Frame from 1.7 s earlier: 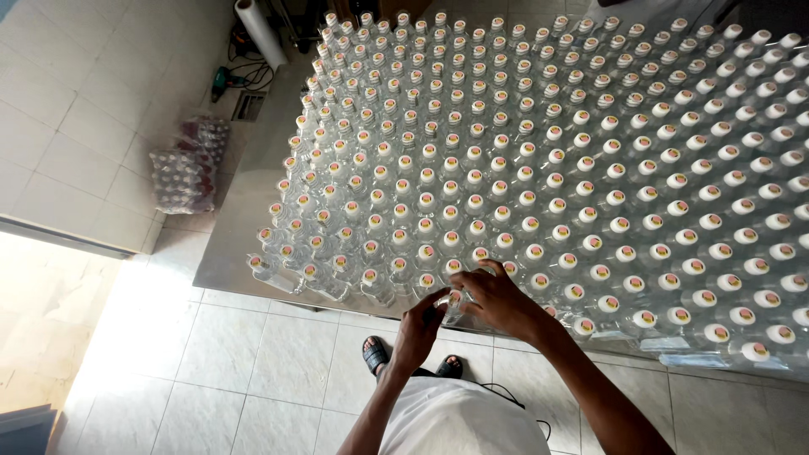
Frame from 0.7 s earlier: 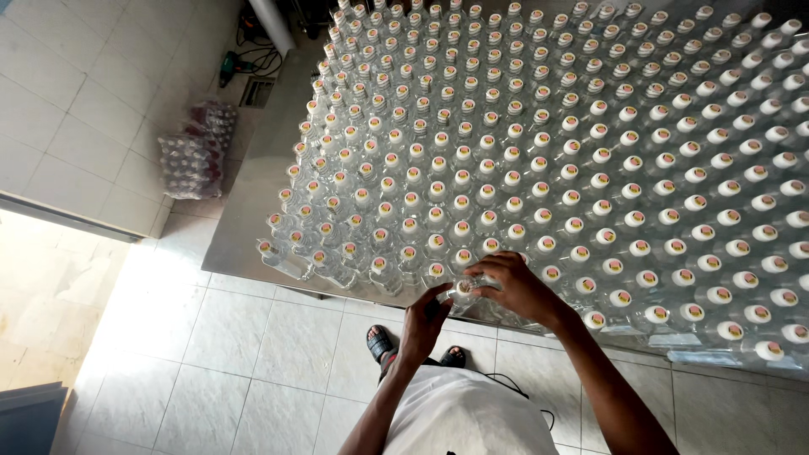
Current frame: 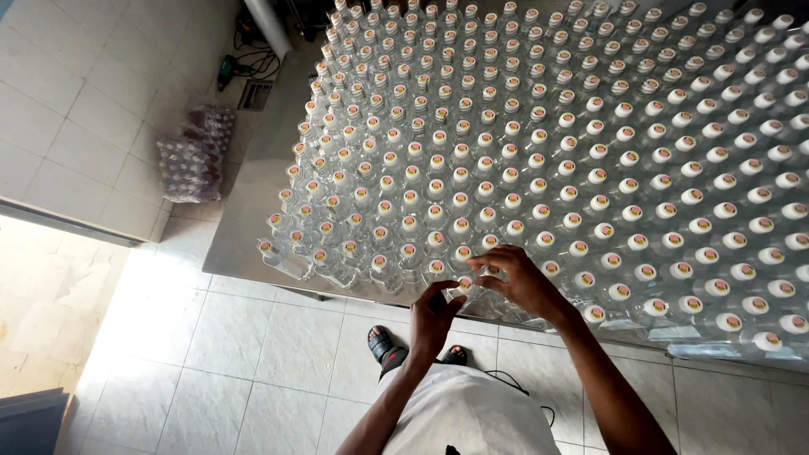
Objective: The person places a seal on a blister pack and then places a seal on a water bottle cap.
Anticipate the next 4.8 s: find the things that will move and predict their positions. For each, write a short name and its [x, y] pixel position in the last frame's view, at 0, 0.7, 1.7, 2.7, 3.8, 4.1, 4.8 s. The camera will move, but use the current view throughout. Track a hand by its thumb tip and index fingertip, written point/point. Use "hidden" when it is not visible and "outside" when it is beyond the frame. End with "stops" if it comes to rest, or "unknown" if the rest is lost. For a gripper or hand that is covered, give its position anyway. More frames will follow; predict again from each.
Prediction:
bundle of patterned plastic seals: hidden hidden hidden hidden hidden [402, 315] [334, 295]
left hand: [465, 299]/[460, 289] [443, 316]/[442, 315] [465, 284]/[463, 280] [458, 281]/[459, 274] [453, 300]/[449, 283] [393, 279]/[413, 271] [318, 258]/[342, 253]
right hand: [474, 285]/[469, 268] [477, 282]/[484, 274] [477, 292]/[480, 289] [469, 283]/[474, 279] [469, 298]/[459, 270] [449, 293]/[444, 280] [346, 283]/[350, 276]

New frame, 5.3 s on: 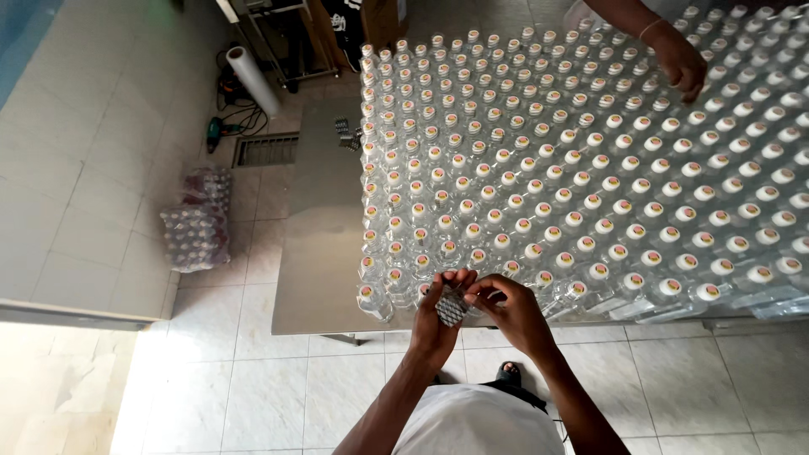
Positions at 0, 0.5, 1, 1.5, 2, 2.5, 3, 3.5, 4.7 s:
bundle of patterned plastic seals: [450, 308] [483, 297] [522, 268] hidden hidden hidden hidden [515, 256] [473, 280]
clear plastic cap seal: [465, 294] [513, 294] [574, 265] [582, 230] [575, 240] [566, 234] [545, 244] [545, 244] hidden
left hand: [437, 273]/[452, 275] [508, 296]/[508, 300] [559, 262]/[552, 270] [564, 238]/[559, 243] [556, 248]/[551, 258] [554, 236]/[551, 241] [531, 244]/[536, 239] [520, 228]/[534, 218] [495, 277]/[503, 282]
right hand: [467, 296]/[468, 289] [517, 300]/[516, 285] [579, 279]/[579, 272] [586, 239]/[587, 239] [582, 251]/[584, 249] [569, 263]/[560, 243] [564, 272]/[556, 256] [580, 255]/[568, 241] [501, 281]/[502, 272]

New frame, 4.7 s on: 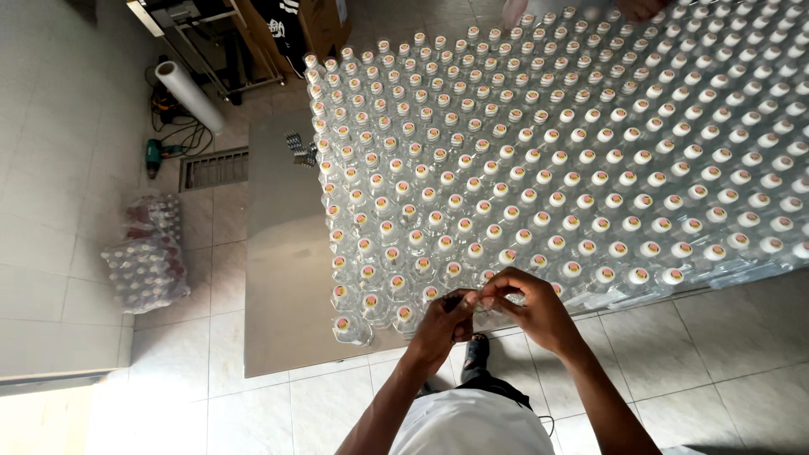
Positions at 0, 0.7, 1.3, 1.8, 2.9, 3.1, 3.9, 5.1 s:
bundle of patterned plastic seals: [453, 303] hidden hidden hidden [425, 282] [422, 280] [430, 232] hidden
clear plastic cap seal: [482, 300] [480, 233] [472, 240] [461, 236] hidden hidden hidden hidden
clear plastic cap seal: hidden hidden hidden hidden hidden [433, 263] [461, 224] [441, 231]
left hand: [474, 298]/[482, 300] [468, 234]/[471, 234] [463, 248]/[465, 242] [454, 237]/[457, 230] [409, 252]/[424, 239] [405, 253]/[421, 242] [457, 226]/[455, 225] [436, 240]/[437, 232]
right hand: [482, 304]/[481, 294] [491, 234]/[493, 231] [486, 250]/[484, 239] [479, 257]/[469, 239] [427, 272]/[428, 264] [437, 263]/[433, 253] [466, 223]/[465, 217] [453, 236]/[445, 228]

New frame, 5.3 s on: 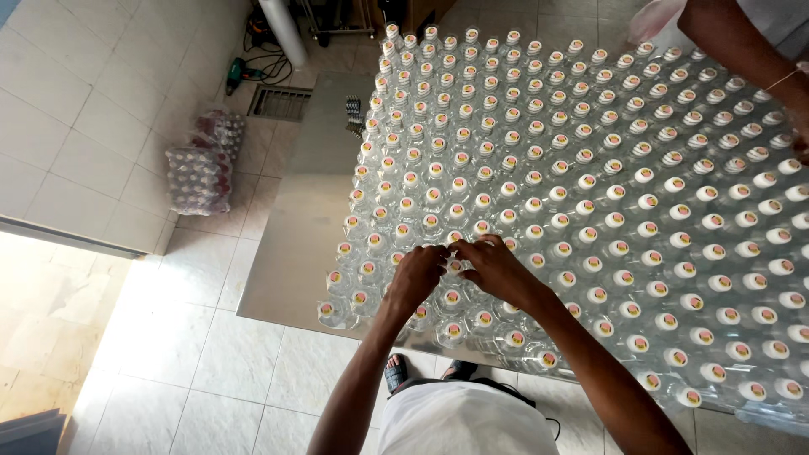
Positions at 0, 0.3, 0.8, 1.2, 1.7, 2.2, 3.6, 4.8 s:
bundle of patterned plastic seals: hidden hidden [393, 277] [380, 286] [376, 302] [366, 251] hidden [442, 295]
clear plastic cap seal: hidden hidden hidden [391, 278] [390, 297] [402, 256] [394, 221] hidden
left hand: [443, 271]/[449, 261] [433, 255]/[441, 244] [379, 244]/[396, 239] [366, 257]/[385, 257] [390, 286]/[402, 293] [397, 253]/[396, 243] [388, 231]/[391, 219] [431, 253]/[453, 260]
right hand: [459, 274]/[452, 253] [466, 276]/[451, 251] [393, 278]/[402, 263] [385, 284]/[391, 273] [389, 307]/[393, 297] [405, 266]/[409, 260] [407, 238]/[393, 217] [451, 284]/[459, 277]

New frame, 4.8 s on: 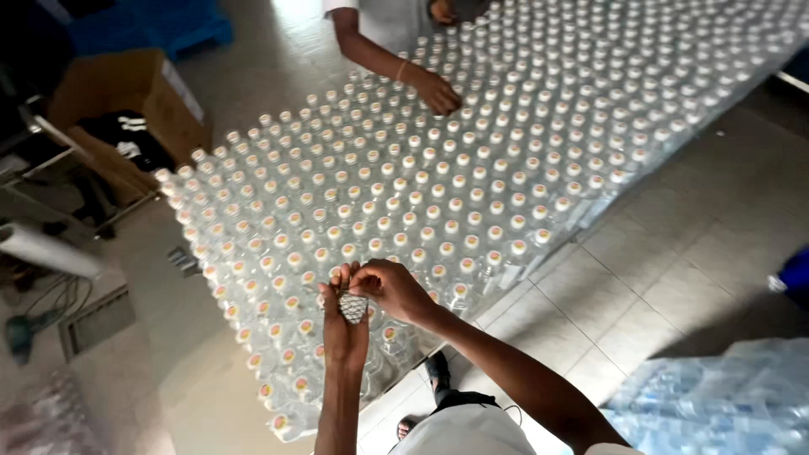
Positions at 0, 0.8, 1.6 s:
bundle of patterned plastic seals: [353, 307] [360, 304] [236, 325]
clear plastic cap seal: hidden [352, 284] [263, 298]
left hand: [319, 285]/[338, 276] [360, 285]/[358, 274] [256, 297]/[262, 304]
right hand: [350, 292]/[352, 283] [364, 289]/[364, 282] [272, 299]/[271, 290]

